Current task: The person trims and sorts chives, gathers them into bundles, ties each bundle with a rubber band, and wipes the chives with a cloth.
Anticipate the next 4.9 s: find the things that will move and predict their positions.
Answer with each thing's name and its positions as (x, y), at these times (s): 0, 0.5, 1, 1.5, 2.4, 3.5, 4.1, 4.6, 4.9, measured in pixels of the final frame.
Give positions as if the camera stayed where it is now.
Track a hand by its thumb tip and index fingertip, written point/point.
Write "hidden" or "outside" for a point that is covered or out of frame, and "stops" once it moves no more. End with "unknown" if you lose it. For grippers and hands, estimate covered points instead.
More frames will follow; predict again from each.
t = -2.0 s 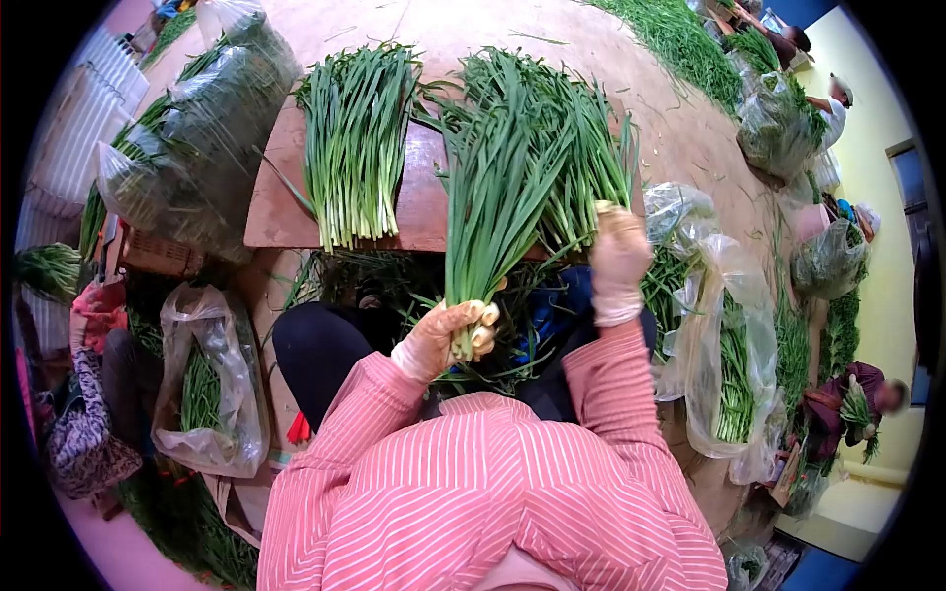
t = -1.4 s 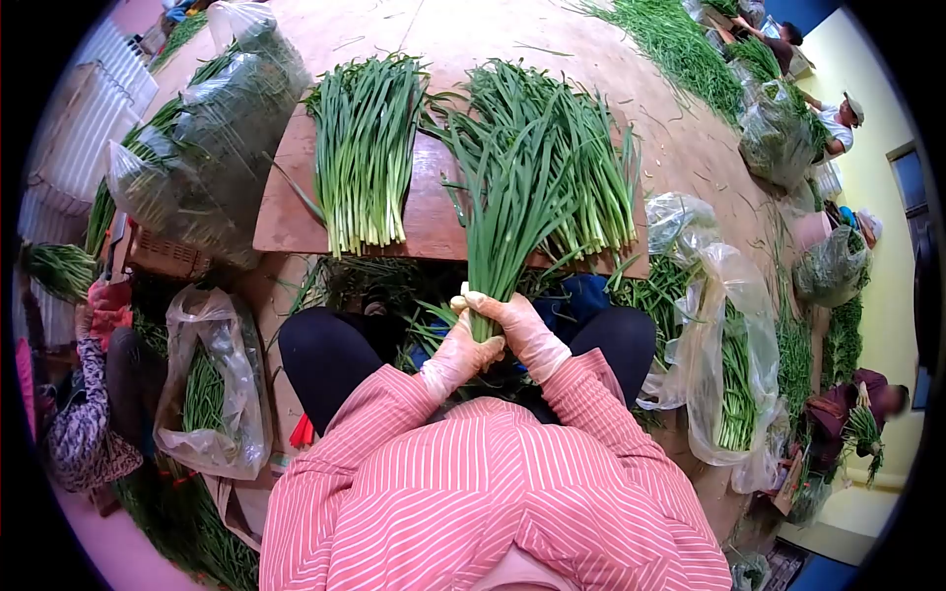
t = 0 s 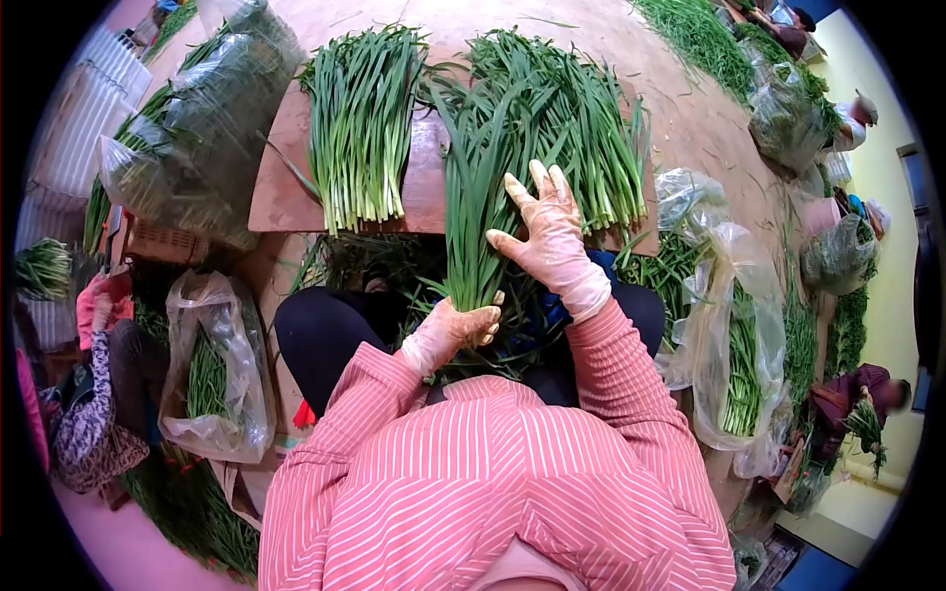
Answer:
thick bunch of chives: (479, 214) (484, 214) (481, 213) (494, 214) (507, 215) (509, 206) (518, 194) (513, 197) (517, 188)
left hand: (498, 309)/(500, 300) (500, 313)/(498, 305) (489, 301)/(487, 300) (499, 314)/(497, 312) (496, 363)/(501, 328) (489, 335)/(495, 335) (488, 333)/(499, 318) (486, 336)/(498, 322) (483, 327)/(494, 316)
right hand: (497, 235)/(512, 175) (505, 245)/(504, 221) (495, 309)/(490, 300) (498, 280)/(504, 279) (494, 265)/(484, 254) (561, 175)/(587, 163) (613, 209)/(625, 199) (784, 239)/(785, 243) (706, 263)/(713, 257)

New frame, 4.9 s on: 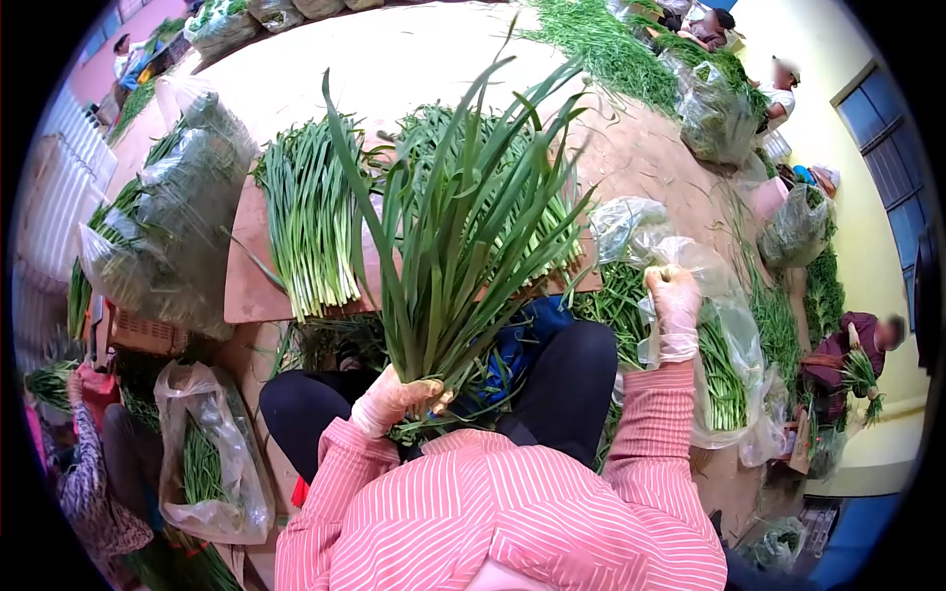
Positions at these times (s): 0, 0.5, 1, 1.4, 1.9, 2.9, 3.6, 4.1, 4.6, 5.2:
thick bunch of chives: (448, 259) (459, 257) (475, 263) (451, 265) (418, 268) (400, 279) (421, 287) (418, 269) (423, 267) (427, 283)
left hand: (438, 384)/(449, 373) (443, 393)/(453, 382) (450, 402)/(457, 382) (437, 382)/(446, 376) (423, 355)/(429, 356) (420, 346)/(426, 347) (434, 356)/(441, 358) (438, 363)/(442, 365) (442, 366)/(444, 363) (431, 359)/(438, 359)
right hand: (644, 282)/(651, 275) (627, 166)/(631, 148) (633, 146)/(651, 123) (659, 157)/(649, 145) (701, 401)/(666, 418) (539, 379)/(548, 370) (536, 272)/(535, 265) (449, 303)/(444, 293) (440, 338)/(433, 326) (523, 279)/(523, 266)

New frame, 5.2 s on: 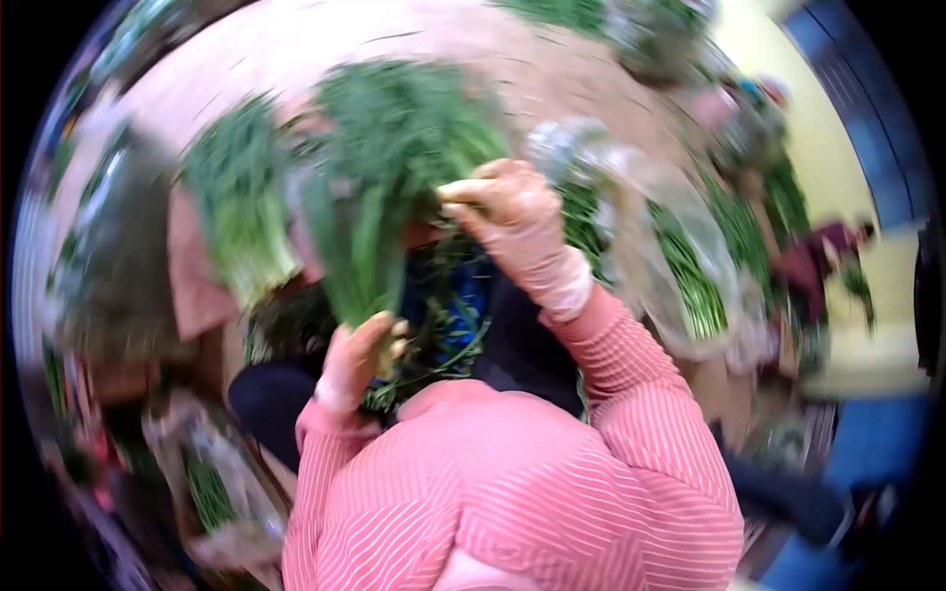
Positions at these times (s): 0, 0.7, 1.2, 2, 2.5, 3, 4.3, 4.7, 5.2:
thick bunch of chives: (362, 236) (376, 185) (376, 176) (406, 185) (401, 216) (304, 104) (327, 205) (322, 206) (271, 224)
single chive leaf: (421, 199) (678, 340) hidden hidden hidden hidden hidden hidden hidden
left hand: (383, 315)/(392, 314) (393, 229)/(406, 226) (390, 214)/(404, 219) (417, 235)/(436, 236) (452, 305)/(455, 312) (341, 216)/(330, 184) (323, 235)/(352, 232) (342, 264)/(365, 263) (333, 251)/(328, 253)
right hand: (457, 205)/(454, 191) (724, 370)/(721, 362) (727, 540)/(727, 534) (653, 315)/(675, 293) (406, 268)/(398, 264) (291, 182)/(290, 164) (358, 278)/(356, 285) (358, 295)/(358, 299) (375, 327)/(368, 291)

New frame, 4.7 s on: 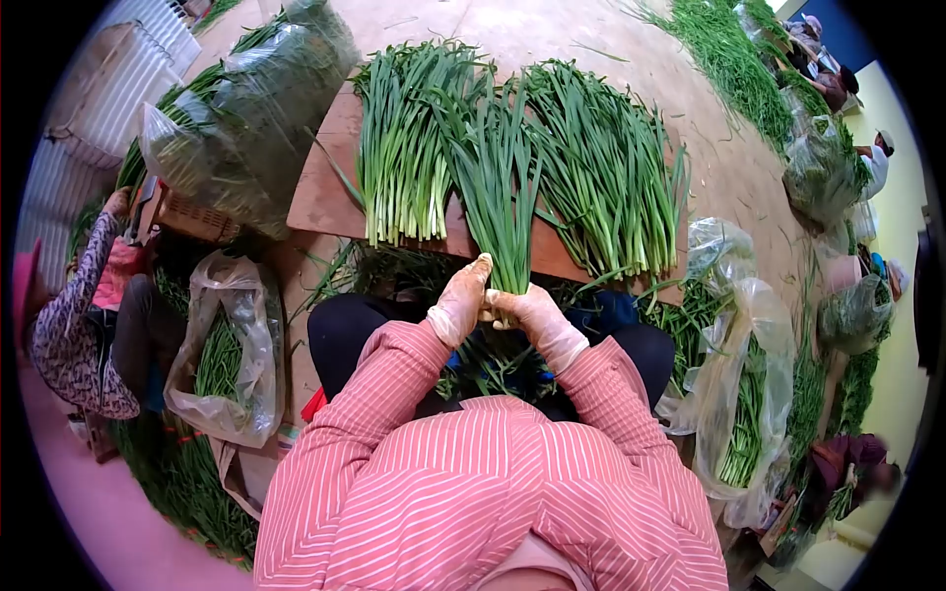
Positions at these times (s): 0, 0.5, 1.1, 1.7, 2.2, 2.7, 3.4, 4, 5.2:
thick bunch of chives: (498, 192) (443, 181) (424, 135) hidden hidden hidden hidden hidden hidden
small bunch of chives: hidden hidden hidden (605, 198) (567, 210) (535, 188) (533, 195) (570, 220) (607, 248)
left hand: (488, 255)/(508, 265) (496, 245)/(485, 241) (420, 146)/(373, 128) (477, 160)/(472, 152) (560, 261)/(576, 260) (515, 210)/(536, 215) (538, 243)/(562, 235) (560, 267)/(568, 261) (594, 293)/(599, 289)
right hand: (491, 293)/(486, 295) (485, 327)/(498, 292) (515, 302)/(534, 258) (599, 257)/(614, 266) (563, 294)/(562, 301) (563, 350)/(564, 352) (646, 242)/(650, 252) (542, 309)/(539, 332) (587, 337)/(581, 338)

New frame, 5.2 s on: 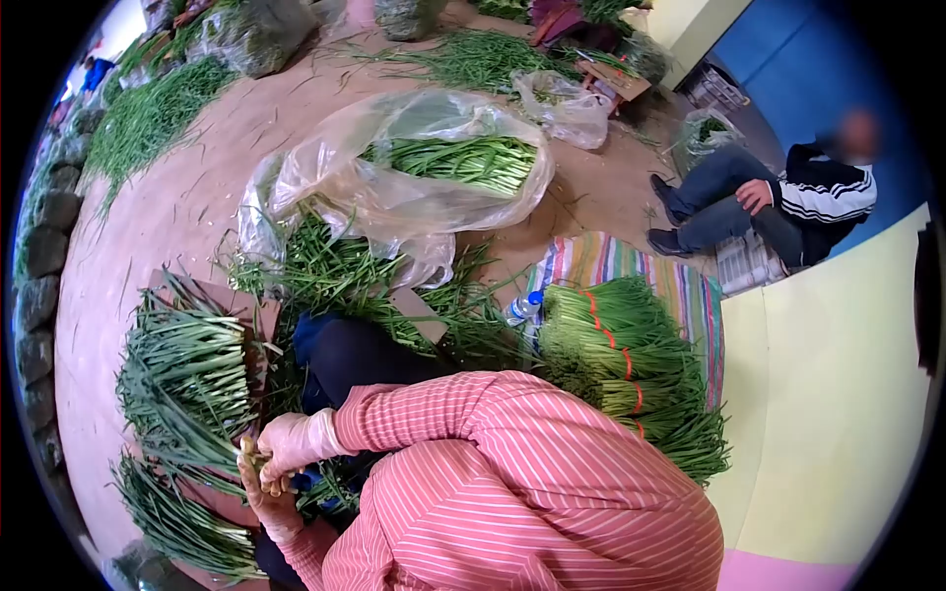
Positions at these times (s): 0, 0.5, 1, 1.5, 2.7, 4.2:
small bunch of chives: (200, 461) (147, 489) (193, 453) (193, 450) (187, 454) (216, 481)
left hand: (237, 465)/(245, 440) (174, 515)/(147, 494) (217, 454)/(222, 434) (218, 446)/(225, 428) (235, 454)/(217, 436) (246, 489)/(251, 469)
right hand: (269, 478)/(279, 469) (269, 442)/(280, 424) (284, 384)/(294, 370) (302, 339)/(317, 327) (303, 344)/(318, 336) (246, 463)/(253, 454)

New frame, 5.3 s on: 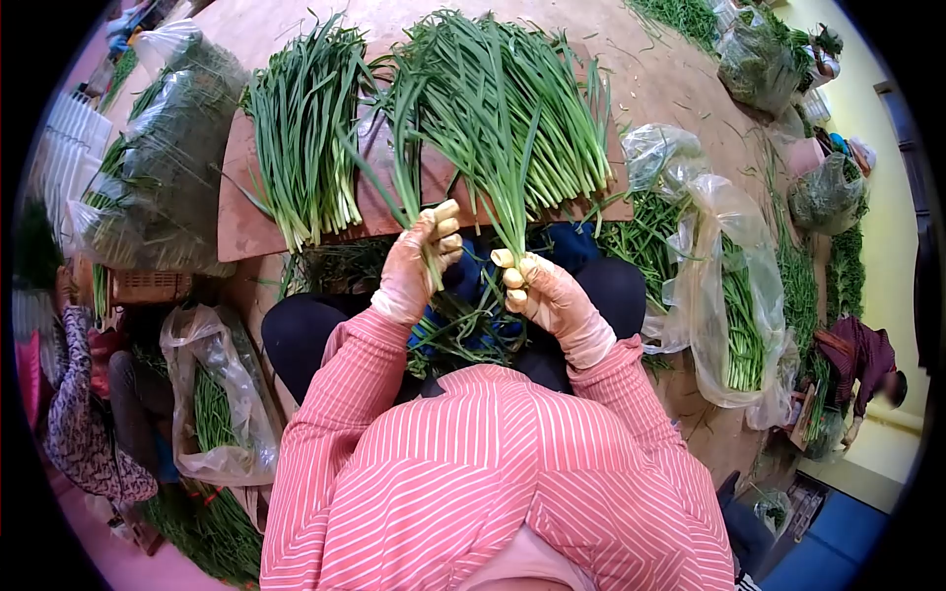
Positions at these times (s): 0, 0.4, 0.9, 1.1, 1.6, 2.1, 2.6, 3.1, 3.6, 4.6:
small bunch of chives: (409, 177) (452, 193) (460, 185) (457, 183) (452, 179) (446, 176) (471, 195) (466, 202) (434, 200) (452, 192)
left hand: (429, 213)/(456, 208) (458, 216)/(512, 226) (471, 234)/(499, 224) (472, 232)/(494, 228) (468, 230)/(488, 226) (470, 239)/(488, 239) (463, 235)/(496, 229) (464, 234)/(493, 232) (465, 243)/(491, 233) (479, 241)/(495, 225)
right hand: (529, 261)/(497, 257) (527, 269)/(494, 272) (496, 250)/(498, 256) (485, 251)/(489, 248) (497, 285)/(510, 292) (475, 203)/(503, 218) (515, 210)/(499, 216) (491, 280)/(511, 277) (475, 283)/(493, 282) (638, 280)/(644, 290)

